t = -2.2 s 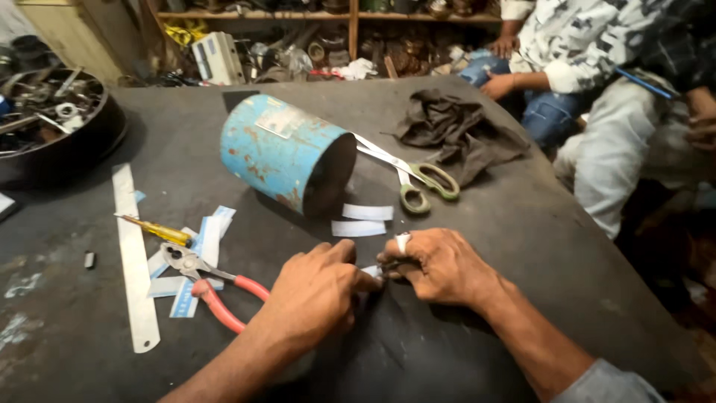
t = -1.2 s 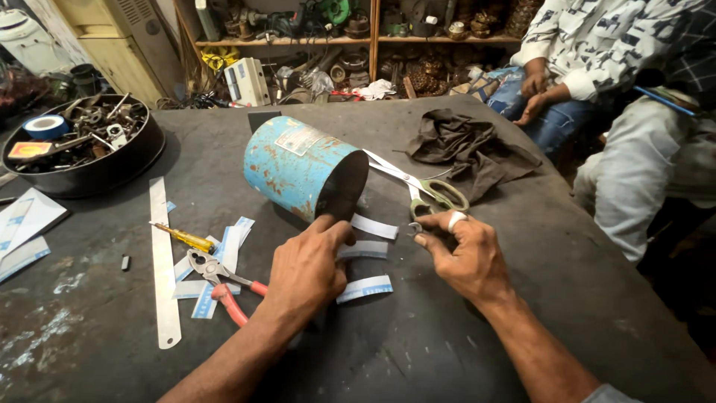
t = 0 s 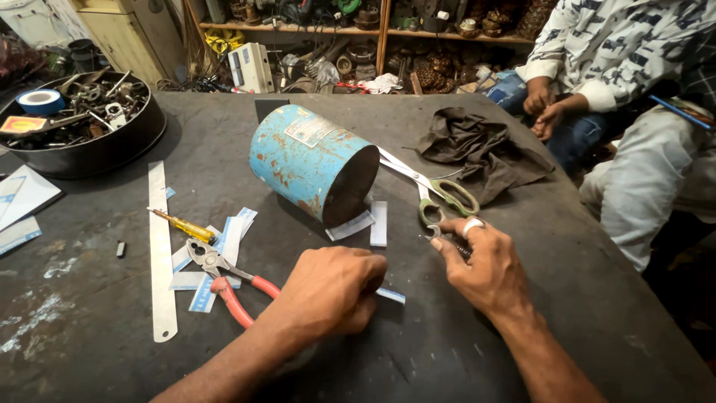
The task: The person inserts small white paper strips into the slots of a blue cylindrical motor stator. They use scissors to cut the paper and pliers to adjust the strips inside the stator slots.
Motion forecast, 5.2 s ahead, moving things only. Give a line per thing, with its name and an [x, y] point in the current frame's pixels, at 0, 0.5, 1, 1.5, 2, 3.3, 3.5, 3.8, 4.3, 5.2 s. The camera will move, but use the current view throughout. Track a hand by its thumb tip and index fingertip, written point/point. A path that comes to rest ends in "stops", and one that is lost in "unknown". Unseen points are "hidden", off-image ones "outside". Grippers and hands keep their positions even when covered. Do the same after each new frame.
small steel wrench: [444, 235] [422, 256] [409, 271] [409, 271] [403, 269] [411, 270] [411, 271] [406, 269] [413, 276] [440, 236]
white and blue paper strip: [388, 294] [382, 294] [386, 280] [388, 279] [388, 279] [391, 276] [389, 280] [384, 278] [385, 283] hidden
left hand: [367, 297]/[364, 284] [372, 304]/[377, 289] [372, 299]/[395, 294] [366, 309]/[396, 299] [366, 298]/[382, 295] [376, 295]/[389, 294] [373, 301]/[392, 296] [366, 305]/[390, 298] [369, 297]/[371, 291] [370, 251]/[356, 240]
right hand: [437, 238]/[444, 223] [415, 263]/[413, 243] [408, 277]/[403, 260] [414, 277]/[404, 265] [406, 269]/[402, 257] [411, 275]/[403, 258] [408, 277]/[400, 260] [403, 271]/[399, 260] [403, 284]/[396, 268] [426, 237]/[435, 221]

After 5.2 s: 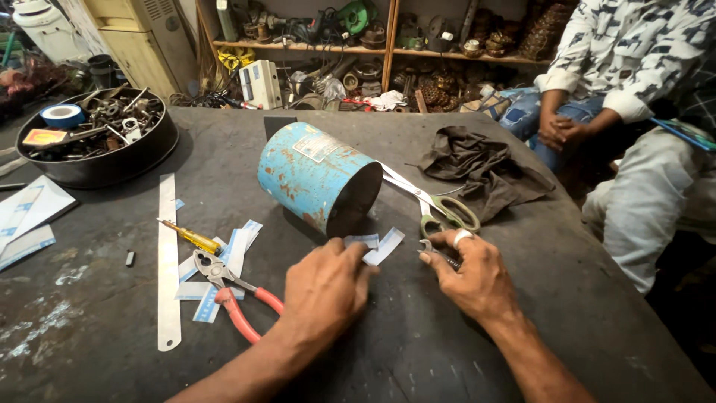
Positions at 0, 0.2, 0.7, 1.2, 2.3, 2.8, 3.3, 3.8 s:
small steel wrench: [439, 253] [438, 254] [444, 245] [421, 284] [415, 297] [448, 263] [427, 267] [414, 281]
white and blue paper strip: [385, 246] [385, 249] [377, 299] [395, 298] [398, 302] [382, 298] [394, 286] [398, 286]
left hand: [369, 267]/[355, 255] [375, 272]/[359, 261] [369, 314]/[379, 277] [383, 313]/[398, 315] [384, 318]/[387, 312] [375, 290]/[377, 254] [378, 309]/[395, 308] [386, 311]/[403, 300]
right hand: [425, 254]/[435, 238] [424, 253]/[434, 237] [428, 248]/[439, 232] [419, 293]/[411, 274] [422, 311]/[416, 295] [418, 262]/[419, 238] [426, 279]/[419, 260] [412, 287]/[407, 275]

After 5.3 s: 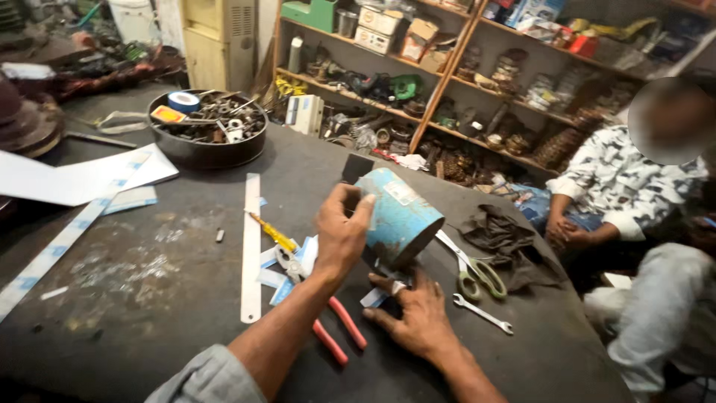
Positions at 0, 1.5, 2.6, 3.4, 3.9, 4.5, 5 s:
blue cylindrical motor stator: [396, 216] [389, 217] [389, 217] [389, 217] [383, 221] [368, 224] [364, 227]
white and blue paper strip: [374, 298] [468, 318] stops
white and blue paper strip: [386, 283] [468, 254] [440, 266] [453, 261] [462, 257] hidden hidden
left hand: [370, 196]/[366, 197] [454, 290]/[450, 272] [429, 262]/[433, 267] [427, 240]/[423, 239] [399, 171]/[383, 170] [361, 166]/[352, 180] [367, 174]/[351, 187]
right hand: [368, 313]/[374, 276] [485, 258]/[492, 254] [446, 276]/[448, 253] [455, 267]/[459, 255] [463, 262]/[469, 255] [408, 245]/[415, 244] [410, 242]/[415, 241]

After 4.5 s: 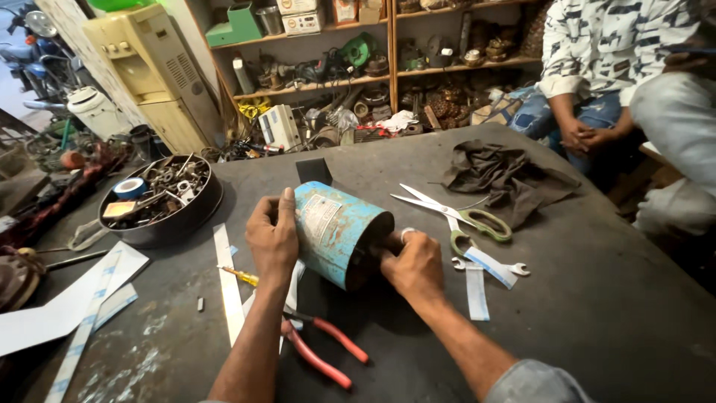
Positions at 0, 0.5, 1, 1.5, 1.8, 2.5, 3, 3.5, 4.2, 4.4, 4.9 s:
left hand: [288, 192]/[292, 205] [295, 198]/[291, 215] [382, 262]/[369, 200] [375, 284]/[362, 209] [371, 283]/[356, 210] [367, 254]/[355, 212] [318, 212]/[309, 210] [314, 215]/[304, 219] stops
right hand: [379, 247]/[389, 242] [383, 241]/[390, 236] [386, 248]/[394, 240] [386, 246]/[389, 241] [383, 245]/[387, 242] [377, 260]/[379, 249] [383, 260]/[384, 244] [389, 265]/[388, 245] [389, 261]/[385, 248] [387, 264]/[387, 244] [391, 270]/[388, 245]

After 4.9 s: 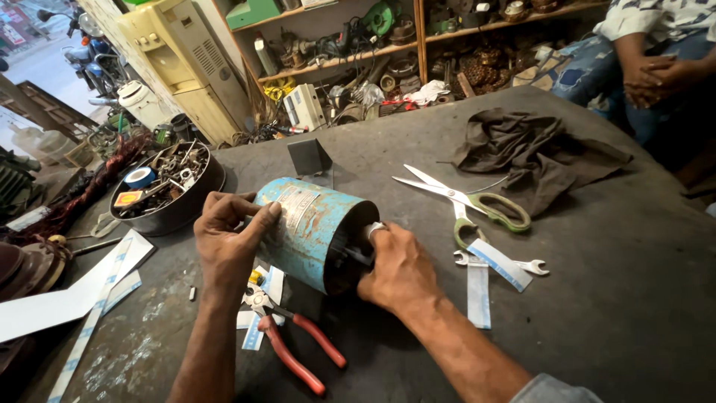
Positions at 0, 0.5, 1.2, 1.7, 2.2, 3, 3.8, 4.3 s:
blue cylindrical motor stator: [318, 234] [316, 238] [316, 234] [317, 238] [306, 234] [344, 242] [345, 248] [344, 254]
left hand: [274, 211]/[264, 215] [274, 213]/[266, 215] [274, 215]/[264, 220] [275, 213]/[266, 218] [263, 203]/[263, 200] [274, 227]/[274, 194] [285, 255]/[290, 222] [285, 251]/[290, 228]
right hand: [371, 269]/[370, 240] [369, 269]/[369, 239] [364, 251]/[362, 238] [372, 258]/[371, 240] [360, 246]/[369, 224] [401, 200]/[366, 213] [410, 198]/[379, 211] [409, 206]/[383, 215]

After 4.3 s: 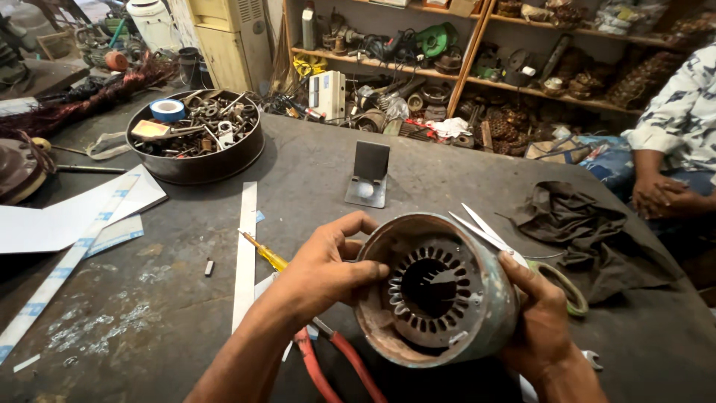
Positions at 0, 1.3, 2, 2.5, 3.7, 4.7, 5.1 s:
blue cylindrical motor stator: [434, 290] [430, 291] [375, 264] [392, 264] [389, 268] [466, 306] [466, 306]
white and blue paper strip: [569, 342] [569, 342] [569, 342] [569, 342] hidden [466, 254] [461, 242]
left hand: [386, 273]/[387, 246] [366, 222]/[368, 224] [334, 211]/[350, 237] [327, 195]/[349, 207] [344, 195]/[347, 191] [468, 243]/[465, 237] [454, 228]/[456, 222]
right hand: [509, 259]/[469, 257] [501, 257]/[466, 256] [437, 280]/[454, 223] [450, 283]/[452, 238] [514, 296]/[528, 253] [495, 278]/[508, 249] [487, 270]/[507, 235]

